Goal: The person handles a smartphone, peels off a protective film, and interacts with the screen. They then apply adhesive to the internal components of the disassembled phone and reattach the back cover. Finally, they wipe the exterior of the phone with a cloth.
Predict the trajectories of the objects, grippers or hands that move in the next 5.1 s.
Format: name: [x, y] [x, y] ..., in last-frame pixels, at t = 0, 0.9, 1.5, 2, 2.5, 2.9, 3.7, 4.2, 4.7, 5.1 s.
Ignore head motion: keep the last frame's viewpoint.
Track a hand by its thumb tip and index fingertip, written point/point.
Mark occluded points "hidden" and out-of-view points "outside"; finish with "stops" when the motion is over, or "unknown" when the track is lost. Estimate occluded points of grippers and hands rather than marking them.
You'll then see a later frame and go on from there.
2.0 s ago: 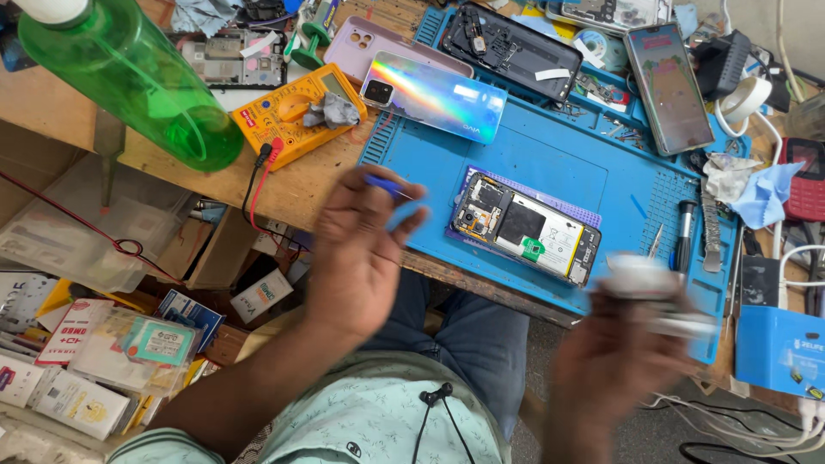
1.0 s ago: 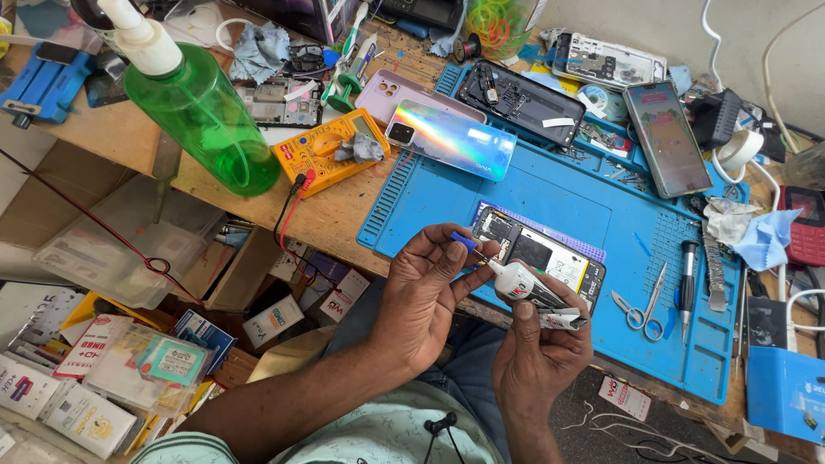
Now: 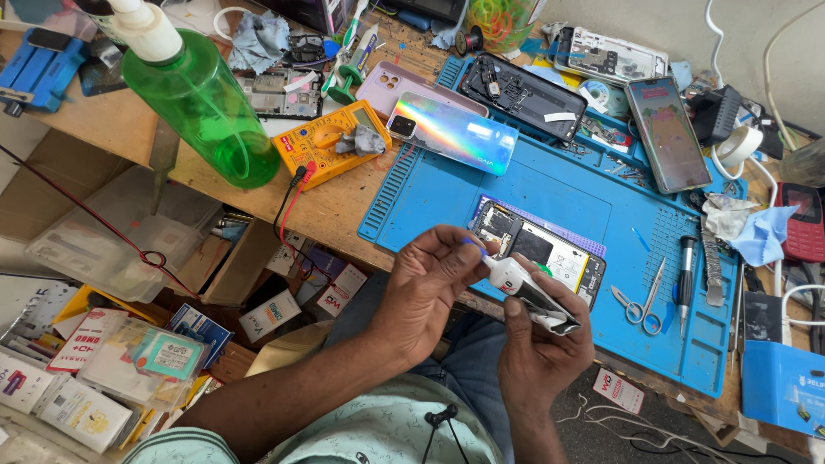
white and black glue tube: [528, 291] [451, 249] [403, 223] [371, 259] [361, 272] [401, 243] [407, 214] [406, 201] [408, 197] [406, 178]
blue glue cap with pin: [474, 246] [397, 238] [350, 230] hidden hidden hidden [354, 216] [358, 208] [362, 201] [368, 189]
black and silver screwdriver: [686, 276] [686, 276] [686, 276] [686, 276] [686, 276] [686, 276] [686, 276] [731, 261] [687, 256] [678, 239]
smartphone with pinkish lit screen: [668, 134] [668, 134] [668, 134] [692, 124] [667, 130] stops
left hand: [476, 251]/[479, 246] [425, 254]/[430, 224] [389, 240]/[381, 209] [346, 275]/[344, 246] [335, 282]/[333, 259] [376, 255]/[369, 233] [389, 228]/[382, 207] [387, 214]/[393, 183] [385, 211]/[386, 177] [446, 247]/[458, 217]
right hand: [517, 300]/[543, 277] [590, 272]/[613, 222] [712, 225]/[723, 212] [712, 192]/[731, 182] [700, 209]/[699, 202] [667, 203]/[674, 202] [695, 316]/[707, 308] [680, 258]/[688, 247] [644, 251]/[649, 242] [631, 237]/[642, 226]

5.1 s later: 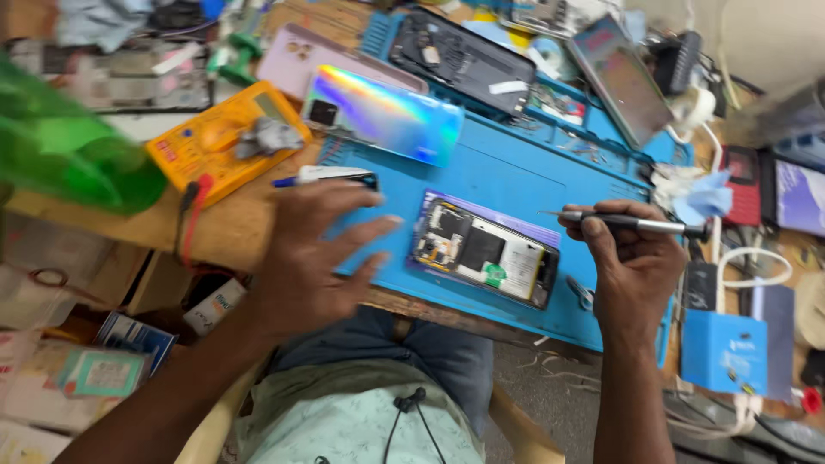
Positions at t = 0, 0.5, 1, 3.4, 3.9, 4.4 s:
black and silver screwdriver: [629, 223] [538, 225] [531, 225] hidden hidden [486, 209]
disassembled smartphone body: [485, 251] [485, 251] [485, 251] hidden hidden [465, 261]
left hand: [379, 258]/[389, 224] [394, 265]/[404, 226] [394, 265]/[405, 225] unknown
right hand: [581, 219]/[592, 206] [495, 224]/[502, 209] [489, 226]/[496, 211] [438, 204]/[440, 173] [418, 209]/[420, 186] [468, 217]/[489, 166]

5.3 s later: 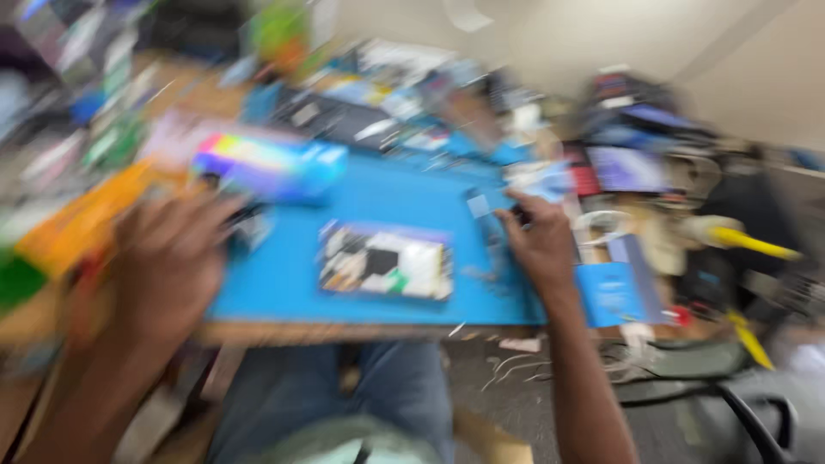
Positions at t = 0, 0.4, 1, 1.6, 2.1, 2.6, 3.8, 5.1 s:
white and black glue tube: [245, 222] [203, 223] [214, 220] [214, 226] [193, 219] [196, 223] [194, 236] [194, 236]
iridescent phone back cover: [271, 168] [271, 168] [271, 168] [271, 168] [230, 187] [349, 172] [358, 283] [364, 283]
disassembled smartphone body: [387, 262] [387, 262] [387, 262] [387, 262] [387, 262] [387, 262] [381, 275] [380, 280]
left hand: [230, 222]/[251, 191] [194, 243]/[183, 206] [239, 260]/[211, 228] [222, 288]/[205, 250] [193, 276]/[168, 239] [200, 286]/[179, 249] [286, 322]/[301, 290] [293, 328]/[323, 298]
right hand: [505, 212]/[515, 188] [538, 199]/[541, 185] [623, 190]/[621, 178] [463, 172]/[463, 155] [307, 221]/[295, 171] [397, 231]/[387, 166] [414, 318]/[398, 274] [408, 325]/[390, 278]

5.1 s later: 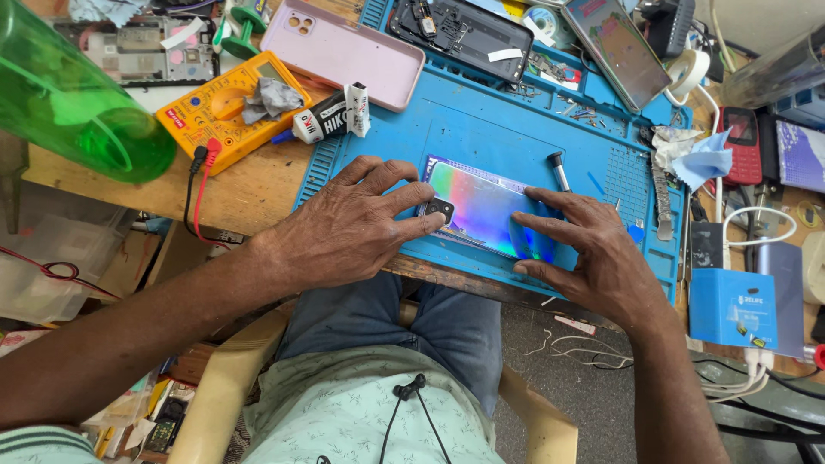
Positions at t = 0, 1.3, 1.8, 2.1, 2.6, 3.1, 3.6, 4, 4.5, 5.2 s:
iridescent phone back cover: [496, 215] [489, 244] [493, 264] [496, 274] [500, 283] [491, 282] [486, 280] [476, 278] [473, 285] [491, 268]
disassembled smartphone body: [496, 218] [487, 233] [481, 252] [482, 261] [490, 269] [485, 267] [481, 266] [473, 265] [470, 273] [484, 255]
left hand: [401, 242]/[439, 219] [456, 257]/[453, 225] [456, 252]/[458, 231] [460, 255]/[465, 237] [468, 263]/[467, 251] [470, 211]/[477, 205] [464, 210]/[469, 209] [460, 206]/[461, 203] [452, 213]/[452, 219] [467, 229]/[487, 207]
right hand: [517, 274]/[512, 218] [512, 251]/[515, 214] [515, 254]/[510, 237] [518, 252]/[515, 235] [539, 241]/[539, 222] [526, 245]/[531, 223] [520, 245]/[527, 226] [511, 244]/[518, 229] [504, 243]/[506, 224] [532, 214]/[545, 172]

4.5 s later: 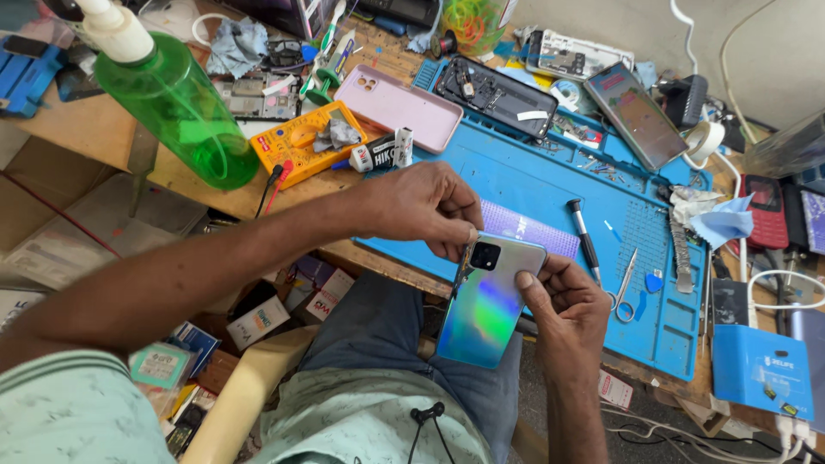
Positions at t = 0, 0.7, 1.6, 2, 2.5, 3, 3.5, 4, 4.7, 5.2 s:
iridescent phone back cover: [490, 300] [504, 285] [494, 275] [523, 236] [509, 239] [505, 238] [505, 237] [505, 235] [503, 226] [508, 228]
disassembled smartphone body: [490, 300] [504, 285] [494, 275] [525, 231] [512, 231] [507, 230] [508, 230] [507, 229] [507, 217] [510, 218]
left hand: [476, 240]/[476, 247] [489, 256]/[508, 240] [523, 244]/[535, 229] [523, 229]/[548, 228] [551, 244]/[554, 231] [551, 245]/[550, 233] [551, 243]/[549, 232] [553, 243]/[550, 231] [455, 185]/[467, 175] [475, 203]/[474, 192]
right hand: [522, 275]/[525, 259] [548, 248]/[561, 214] [570, 234]/[559, 228] [573, 253]/[570, 237] [564, 259]/[562, 244] [563, 255]/[563, 244] [562, 255]/[562, 241] [565, 256]/[568, 239] [578, 247]/[579, 236] [547, 237]/[564, 204]

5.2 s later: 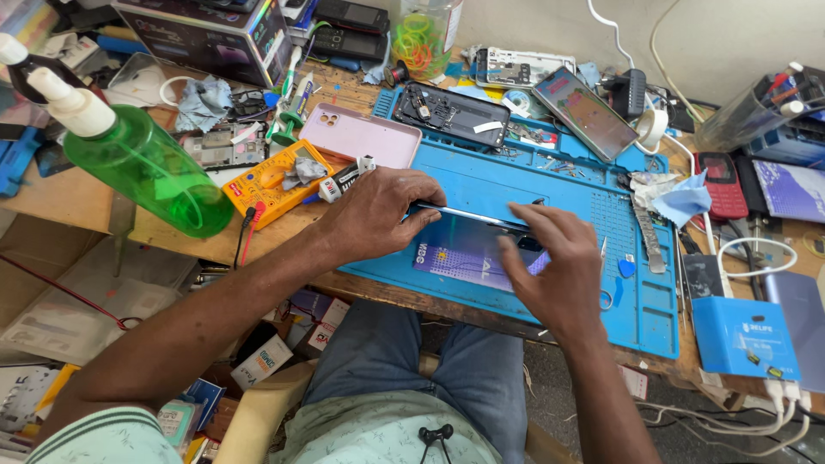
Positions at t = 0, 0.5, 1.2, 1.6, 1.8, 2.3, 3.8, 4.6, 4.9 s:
iridescent phone back cover: [470, 235] [487, 232] [497, 181] [499, 190] [501, 194] [488, 211] [473, 199] [436, 217] [457, 226]
disassembled smartphone body: [470, 226] [487, 225] [497, 181] [499, 190] [501, 194] [488, 211] [473, 199] [436, 217] [457, 226]
crumpled white wiping cloth: [651, 188] [651, 188] [651, 188] [651, 188] [651, 188] [651, 188] [547, 250] [497, 311] [547, 259]
left hand: [436, 216]/[435, 206] [456, 223]/[458, 208] [474, 237]/[480, 202] [473, 243]/[478, 209] [472, 225]/[486, 208] [469, 226]/[477, 204] [467, 210]/[470, 189] [461, 249]/[455, 219] [479, 288]/[471, 257]
right hand: [507, 238]/[517, 205] [514, 223]/[542, 190] [503, 241]/[508, 213] [509, 241]/[511, 216] [509, 249]/[511, 231] [511, 248]/[504, 241] [556, 234]/[556, 221] [508, 288]/[504, 293] [557, 249]/[566, 222]

